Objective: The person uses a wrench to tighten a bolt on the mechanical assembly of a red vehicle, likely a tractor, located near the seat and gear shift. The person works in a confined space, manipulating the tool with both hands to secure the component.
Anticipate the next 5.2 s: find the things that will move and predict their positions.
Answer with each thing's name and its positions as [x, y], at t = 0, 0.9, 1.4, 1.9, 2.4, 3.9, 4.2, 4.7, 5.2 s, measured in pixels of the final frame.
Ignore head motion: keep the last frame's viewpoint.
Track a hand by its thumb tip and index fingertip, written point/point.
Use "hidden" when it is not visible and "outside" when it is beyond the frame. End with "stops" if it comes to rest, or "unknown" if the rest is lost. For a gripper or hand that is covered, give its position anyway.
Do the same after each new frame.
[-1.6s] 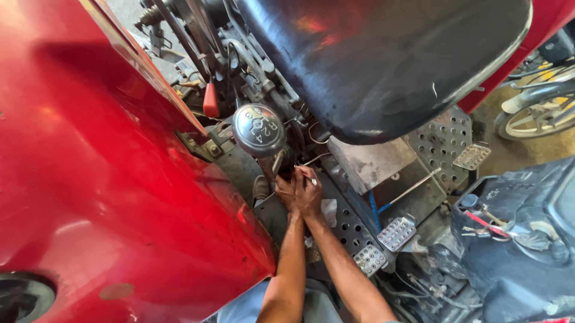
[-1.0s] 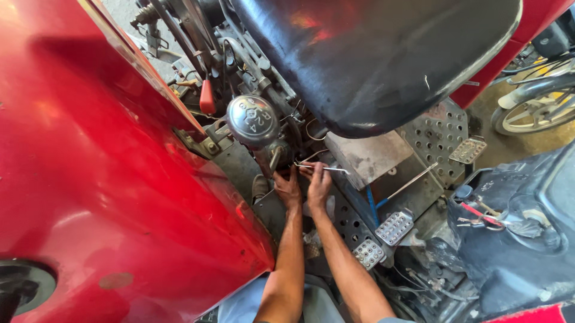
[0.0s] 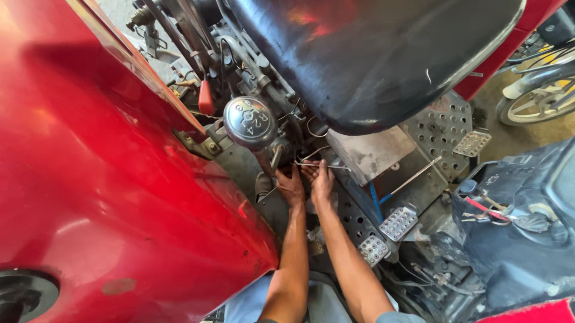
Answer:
silver ring wrench: [322, 166] [273, 178] [282, 174] [309, 165] [308, 166] [290, 165] [296, 164] [322, 160] [310, 160]
right hand: [325, 161]/[315, 162] [277, 177]/[278, 170] [281, 176]/[284, 167] [302, 162]/[300, 162] [297, 163]/[297, 159] [279, 170]/[287, 162] [290, 160]/[292, 159] [314, 157]/[307, 158] [299, 154]/[296, 154]

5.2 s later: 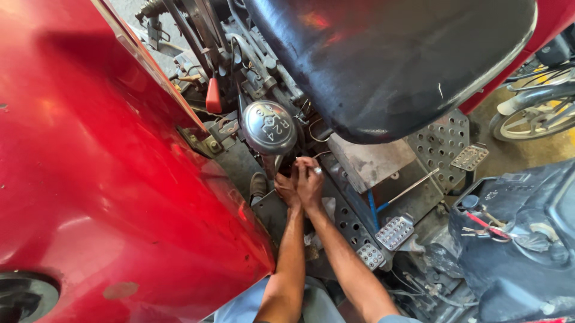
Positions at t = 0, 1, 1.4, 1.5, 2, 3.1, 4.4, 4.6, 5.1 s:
silver ring wrench: [312, 167] [344, 181] [341, 212] [343, 197] [333, 176] [311, 181] [321, 180] stops
left hand: [292, 168]/[279, 170] [331, 165]/[326, 162] [303, 149]/[295, 144] [302, 153]/[293, 146] [311, 155]/[291, 146] [312, 156]/[297, 142] [313, 155]/[297, 147] stops
right hand: [300, 160]/[298, 160] [344, 196]/[337, 192] [341, 201]/[340, 185] [348, 194]/[339, 182] [322, 170]/[314, 173] [299, 173]/[295, 176] [311, 173]/[304, 172] [310, 174]/[304, 171] [317, 176]/[305, 178]

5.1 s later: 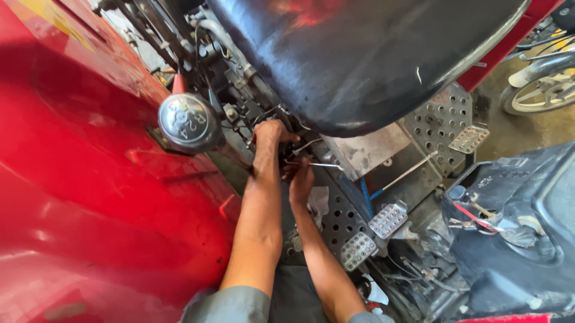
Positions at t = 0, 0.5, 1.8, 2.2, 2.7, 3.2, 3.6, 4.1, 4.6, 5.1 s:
silver ring wrench: [314, 164] [289, 172] [299, 166] [284, 173] [311, 169] [284, 179] [284, 178] [282, 177] hidden hidden
right hand: [306, 161]/[294, 163] [280, 163]/[277, 160] [286, 159]/[283, 162] [276, 168]/[278, 163] [297, 161]/[289, 160] [277, 174]/[280, 163] [279, 167]/[279, 163] [275, 169]/[278, 162] [269, 171]/[271, 164] [272, 168]/[276, 158]

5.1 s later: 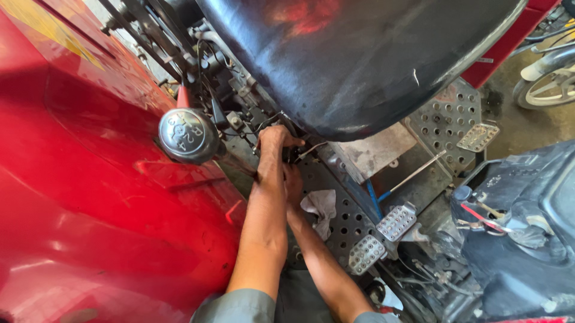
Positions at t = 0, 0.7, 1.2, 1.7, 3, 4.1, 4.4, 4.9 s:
silver ring wrench: hidden [319, 174] [302, 173] [315, 164] [288, 178] [290, 177] [290, 176] [291, 164]
right hand: [276, 171]/[279, 162] [308, 168]/[299, 170] [289, 165]/[287, 165] [311, 159]/[302, 161] [280, 173]/[282, 168] [273, 172]/[277, 169] [283, 169]/[284, 164] [283, 162]/[285, 159]

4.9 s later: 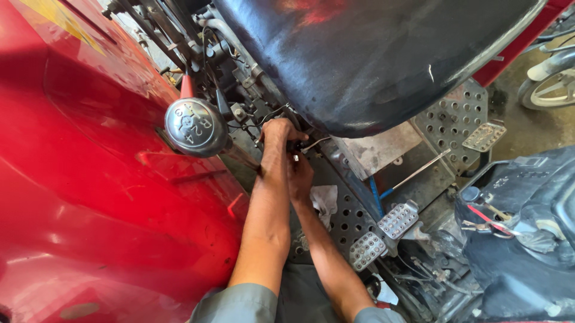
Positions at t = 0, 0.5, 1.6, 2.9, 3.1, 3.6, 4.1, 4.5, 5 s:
silver ring wrench: [296, 158] [323, 159] [320, 163] [320, 165] [312, 164] [296, 173] [307, 168] [319, 161] [310, 170]
right hand: [288, 156]/[289, 153] [315, 155]/[304, 156] [313, 159]/[302, 160] [307, 159]/[299, 161] [298, 160]/[293, 160] [285, 165]/[286, 160] [293, 160]/[291, 160] [313, 156]/[303, 160] [293, 161]/[291, 158]

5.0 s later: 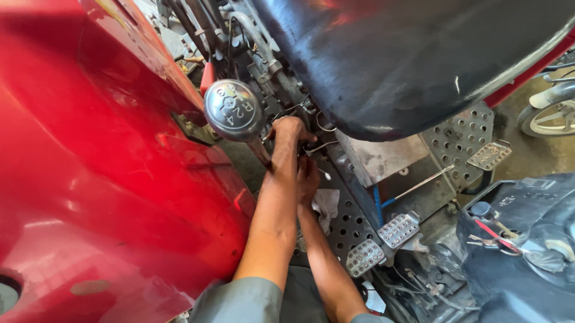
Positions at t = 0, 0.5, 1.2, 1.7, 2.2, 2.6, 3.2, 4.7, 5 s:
silver ring wrench: [318, 170] [316, 167] [328, 162] [326, 164] [321, 165] [325, 165] [319, 167] [312, 176] [326, 168]
right hand: [302, 160]/[300, 157] [301, 157]/[299, 156] [313, 156]/[305, 157] [322, 156]/[312, 157] [305, 158]/[301, 159] [320, 158]/[310, 158] [303, 157]/[299, 159] [306, 161]/[301, 158] [316, 161]/[306, 161]

